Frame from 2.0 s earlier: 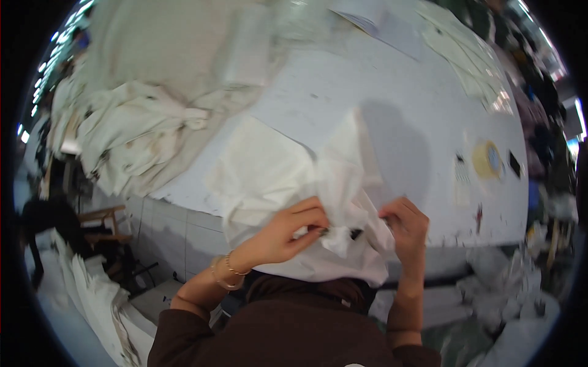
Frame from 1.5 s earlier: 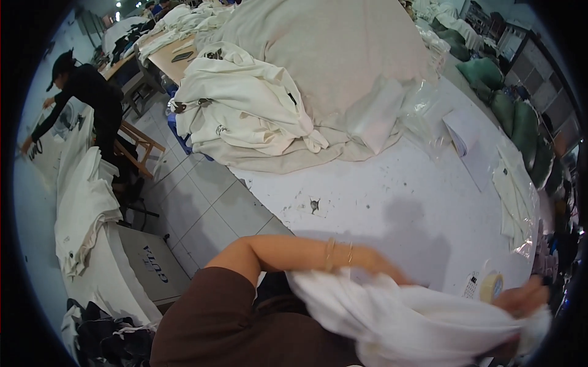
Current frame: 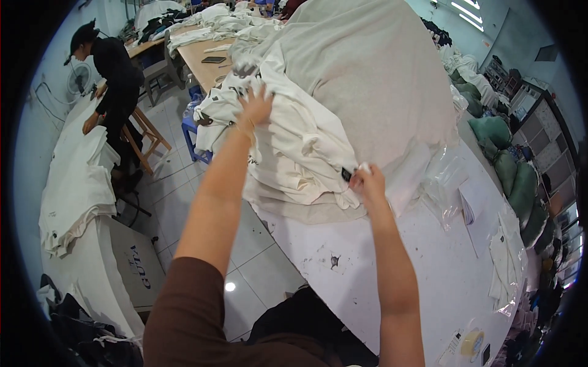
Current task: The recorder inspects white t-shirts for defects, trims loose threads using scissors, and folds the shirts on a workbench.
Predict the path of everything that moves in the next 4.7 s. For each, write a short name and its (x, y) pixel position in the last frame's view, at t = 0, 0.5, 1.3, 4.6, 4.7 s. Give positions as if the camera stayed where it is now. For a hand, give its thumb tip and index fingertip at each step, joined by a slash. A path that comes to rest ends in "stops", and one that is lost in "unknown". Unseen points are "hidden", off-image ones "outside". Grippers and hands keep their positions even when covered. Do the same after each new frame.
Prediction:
white t-shirt with black script logo: (81, 183) (81, 183) (87, 187) outside outside
left hand: (276, 92)/(269, 77) (194, 154)/(195, 148) (89, 194)/(81, 186) (244, 88)/(247, 99) (320, 180)/(327, 187)
right hand: (363, 167)/(365, 161) (405, 232)/(407, 223) (411, 287)/(410, 286) unknown

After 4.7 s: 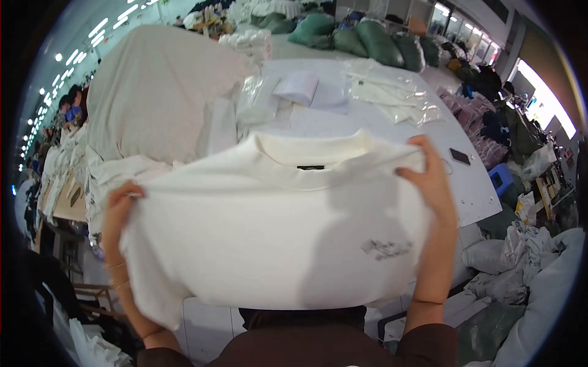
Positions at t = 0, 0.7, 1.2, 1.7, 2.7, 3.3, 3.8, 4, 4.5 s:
white t-shirt with black script logo: (285, 234) (290, 245) (293, 226) (290, 238) (298, 231) (297, 232) (300, 227) (300, 231) (296, 230)
left hand: (130, 202)/(138, 200) (234, 216)/(235, 201) (232, 180)/(232, 175) (215, 228)/(222, 220) (267, 213)/(264, 203) (238, 197)/(246, 197) (288, 200)/(285, 189) (313, 213)/(319, 199) (307, 209)/(309, 203)
right hand: (398, 171)/(406, 146) (360, 206)/(357, 195) (361, 164)/(359, 158) (380, 211)/(365, 203) (334, 209)/(335, 198) (347, 187)/(341, 187) (334, 191)/(326, 196) (332, 191)/(324, 193) (324, 194)/(320, 194)

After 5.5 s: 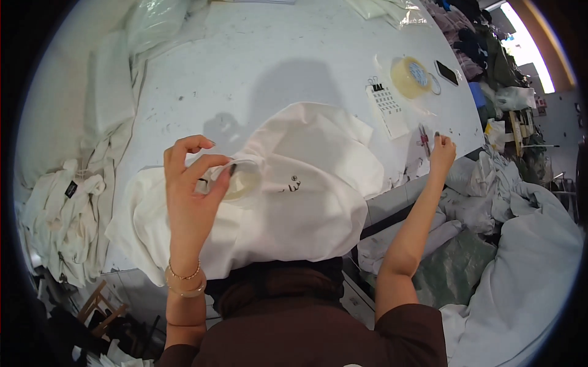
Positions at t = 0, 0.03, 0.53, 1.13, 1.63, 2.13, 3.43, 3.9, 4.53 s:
white t-shirt with black script logo: (262, 202) (266, 200) (245, 213) (238, 217) (236, 217) (239, 215) (237, 214) (241, 213) (236, 217)
red thread snips: (424, 140) (424, 140) (439, 136) (260, 148) (247, 150) (273, 156) (289, 148) (282, 164) (268, 172)
left hand: (229, 165)/(230, 159) (227, 161)/(228, 155) (237, 165)/(239, 151) (230, 147)/(235, 147) (237, 142)/(239, 142) (229, 141)/(233, 137) (236, 160)/(228, 152) (245, 167)/(253, 148) (242, 163)/(254, 162)
right hand: (434, 134)/(434, 136) (438, 139)/(439, 141) (439, 134)/(437, 137) (284, 146)/(283, 132) (265, 149)/(269, 138) (271, 157)/(276, 144) (279, 155)/(277, 144) (270, 169)/(275, 153) (267, 173)/(245, 155)

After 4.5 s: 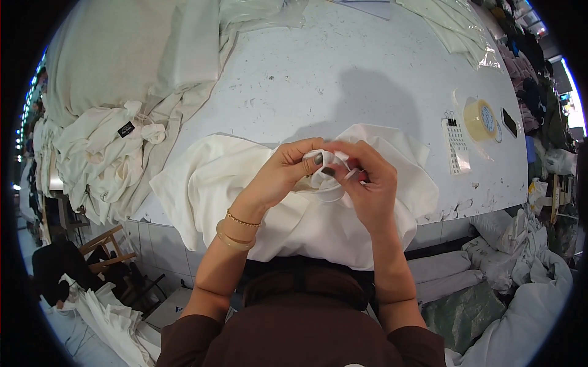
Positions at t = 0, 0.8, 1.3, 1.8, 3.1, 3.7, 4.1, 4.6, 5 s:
white t-shirt with black script logo: (303, 206) (303, 200) (309, 193) (298, 188) (288, 198) stops
red thread snips: (356, 172) (428, 145) (466, 139) (460, 130) (335, 131) (313, 143) (334, 109) (321, 133) (322, 135)
left hand: (324, 157)/(334, 159) (252, 145)/(264, 133) (231, 124)/(226, 113) (245, 104)/(246, 128) (282, 152)/(279, 133) (287, 140)/(282, 130) (285, 146)/(282, 134) stops
right hand: (343, 173)/(332, 150) (416, 132)/(413, 122) (457, 139)/(457, 134) (451, 132)/(455, 129) (313, 144)/(322, 132) (309, 137)/(302, 129) (329, 110)/(335, 114) (316, 141)/(322, 128) (317, 143)/(325, 131)

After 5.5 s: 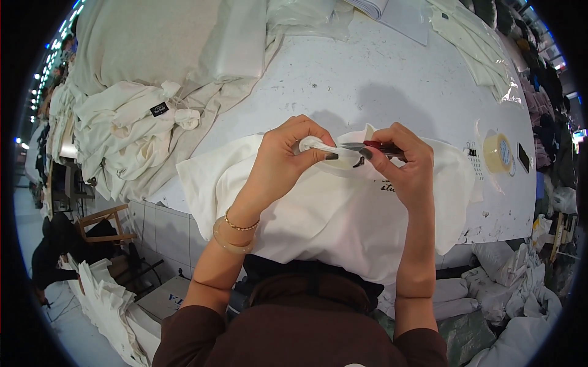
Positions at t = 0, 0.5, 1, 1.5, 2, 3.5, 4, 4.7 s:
white t-shirt with black script logo: (323, 206) (323, 206) (323, 206) (325, 206) (321, 205) (332, 186) (323, 189) (309, 184)
red thread snips: (371, 147) (365, 149) (363, 148) (383, 144) (367, 145) (453, 143) (445, 143) (363, 107)
left hand: (328, 155)/(328, 143) (328, 157)/(328, 145) (326, 156)/(327, 145) (321, 141)/(325, 137) (323, 156)/(322, 140) (286, 87)/(283, 76) (238, 124)/(233, 120) (200, 150)/(200, 146)
right hand: (366, 152)/(372, 143) (358, 153)/(366, 146) (355, 152)/(365, 146) (350, 154)/(359, 139) (345, 149)/(347, 147) (440, 140)/(441, 136) (443, 143)/(447, 138) (349, 108)/(352, 115)

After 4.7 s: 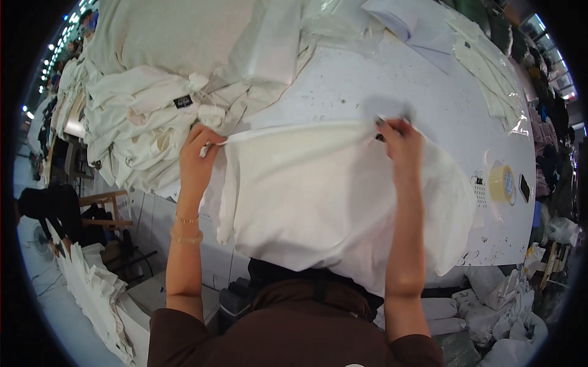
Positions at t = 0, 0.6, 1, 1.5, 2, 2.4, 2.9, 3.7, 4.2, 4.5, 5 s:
white t-shirt with black script logo: (331, 197) (326, 214) (349, 205) (378, 214) (373, 228) (370, 230) (371, 226) (340, 220) (345, 220) (344, 219) (351, 218)
red thread snips: (390, 128) (407, 185) (458, 191) (477, 199) (458, 246) (458, 247) (455, 243) (458, 215) (475, 230) (477, 232) (395, 229)
white sticker sheet with binder clip: (481, 195) (481, 195) (481, 195) (481, 195) (481, 195) (481, 195) (481, 195) (480, 192) (487, 208) (491, 214) (491, 214)
left hand: (221, 148)/(222, 144) (224, 182)/(225, 179) (232, 159)/(242, 148) (396, 131)/(400, 123) (345, 170)/(354, 171) (346, 172)/(354, 173) (333, 157)/(340, 158) (288, 162)/(297, 161) (292, 162)/(301, 158) (293, 171)/(295, 164) (351, 208)/(353, 215)
right hand: (377, 127)/(378, 134) (388, 186)/(389, 183) (448, 186)/(445, 179) (472, 208)/(474, 200) (450, 245)/(451, 238) (451, 245)/(451, 239) (447, 241)/(448, 234) (466, 219)/(465, 197) (476, 234)/(481, 217) (474, 233)/(478, 218) (392, 223)/(400, 218)

